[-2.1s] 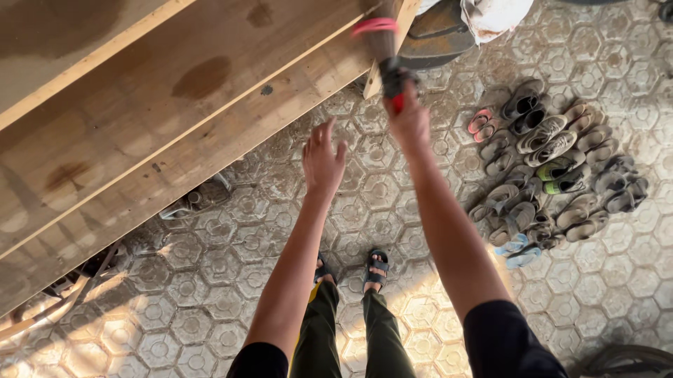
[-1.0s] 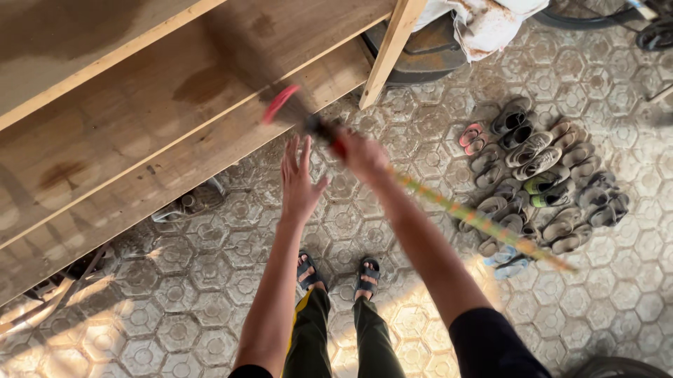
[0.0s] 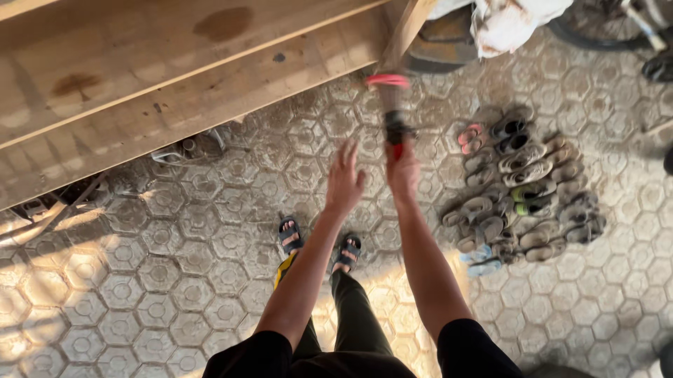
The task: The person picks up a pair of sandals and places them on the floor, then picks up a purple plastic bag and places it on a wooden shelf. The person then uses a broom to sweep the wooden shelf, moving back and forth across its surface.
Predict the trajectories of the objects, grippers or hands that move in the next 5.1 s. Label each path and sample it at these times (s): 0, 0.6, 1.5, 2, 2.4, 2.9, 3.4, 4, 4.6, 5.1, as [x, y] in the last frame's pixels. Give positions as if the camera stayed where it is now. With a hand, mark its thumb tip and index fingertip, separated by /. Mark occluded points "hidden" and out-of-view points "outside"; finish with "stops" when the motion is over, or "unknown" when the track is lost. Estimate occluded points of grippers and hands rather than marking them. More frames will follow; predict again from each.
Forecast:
stick broom with red band and striped handle: [395, 130] [377, 140] [343, 119] [359, 124] [295, 137] [263, 152] [306, 115] [328, 116] [353, 105] [311, 105]
left hand: [362, 167]/[354, 137] [341, 180]/[318, 159] [304, 151]/[283, 122] [305, 163]/[291, 134] [285, 162]/[268, 134] [274, 161]/[263, 137] [286, 158]/[274, 130] [285, 161]/[275, 131] [281, 158]/[267, 127] [302, 142]/[297, 102]
right hand: [388, 143]/[402, 133] [373, 152]/[385, 151] [342, 136]/[361, 128] [347, 134]/[366, 128] [300, 151]/[309, 147] [272, 161]/[269, 144] [307, 134]/[318, 126] [322, 131]/[336, 122] [336, 117]/[352, 106] [315, 117]/[331, 115]

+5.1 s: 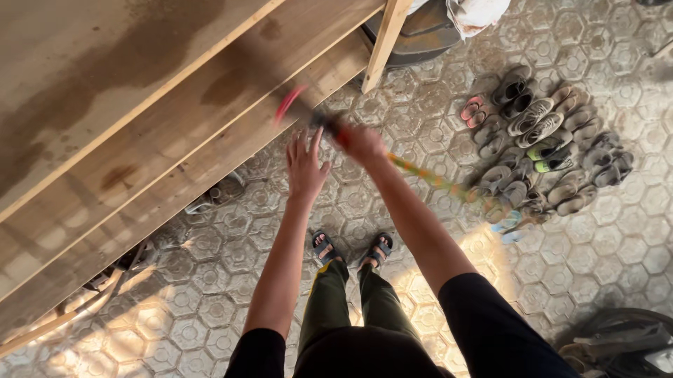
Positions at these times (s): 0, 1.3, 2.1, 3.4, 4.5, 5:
stick broom with red band and striped handle: [329, 126] [344, 71] [284, 97] [299, 164] [330, 159] [350, 135]
left hand: [329, 162]/[319, 128] [341, 141]/[317, 115] [291, 169]/[260, 159] [306, 181]/[274, 177] [343, 171]/[316, 159] [345, 178]/[315, 164]
right hand: [335, 136]/[350, 131] [342, 86]/[354, 64] [290, 118]/[290, 94] [308, 176]/[310, 163] [331, 169]/[326, 163] [352, 158]/[355, 125]

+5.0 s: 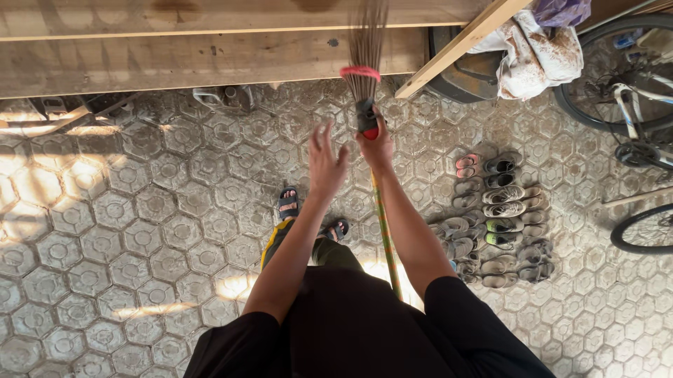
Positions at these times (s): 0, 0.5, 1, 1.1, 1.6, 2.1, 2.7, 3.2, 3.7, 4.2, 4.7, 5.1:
stick broom with red band and striped handle: [367, 118] [314, 115] [277, 96] [218, 133] [296, 54] [151, 107] [277, 52] [137, 135] [236, 140] [182, 115] [113, 169] [197, 122]
left hand: [347, 147]/[329, 121] [322, 141]/[299, 119] [266, 128]/[245, 112] [236, 133]/[211, 122] [240, 102]/[219, 83] [179, 126]/[144, 109] [214, 117]/[194, 97] [147, 136]/[123, 125] [218, 148]/[193, 125] [153, 147]/[121, 129] [118, 165]/[89, 157] [155, 153]/[127, 134]
right hand: [358, 137]/[375, 112] [317, 136]/[320, 119] [275, 114]/[283, 89] [224, 143]/[220, 119] [290, 72]/[307, 47] [167, 122]/[149, 92] [268, 72]/[283, 43] [148, 148]/[140, 126] [231, 161]/[234, 149] [175, 133]/[190, 108] [134, 182]/[116, 160] [194, 139]/[204, 112]

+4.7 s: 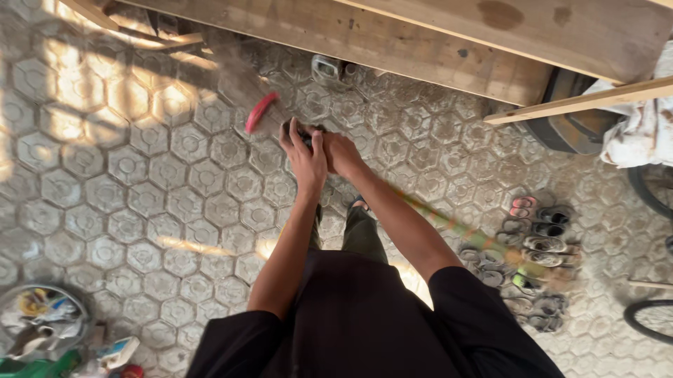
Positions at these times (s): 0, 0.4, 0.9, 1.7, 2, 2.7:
stick broom with red band and striped handle: [305, 136] [387, 111] [358, 105] [381, 97] [416, 99] [440, 35]
left hand: [317, 136]/[293, 119] [361, 138]/[343, 112] [343, 133]/[318, 113] [359, 129]/[342, 104] [366, 135]/[350, 104] [367, 79]/[359, 47]
right hand: [315, 154]/[307, 126] [378, 126]/[398, 103] [350, 120]/[367, 92] [368, 114]/[391, 89] [401, 113]/[425, 95] [424, 54]/[452, 33]

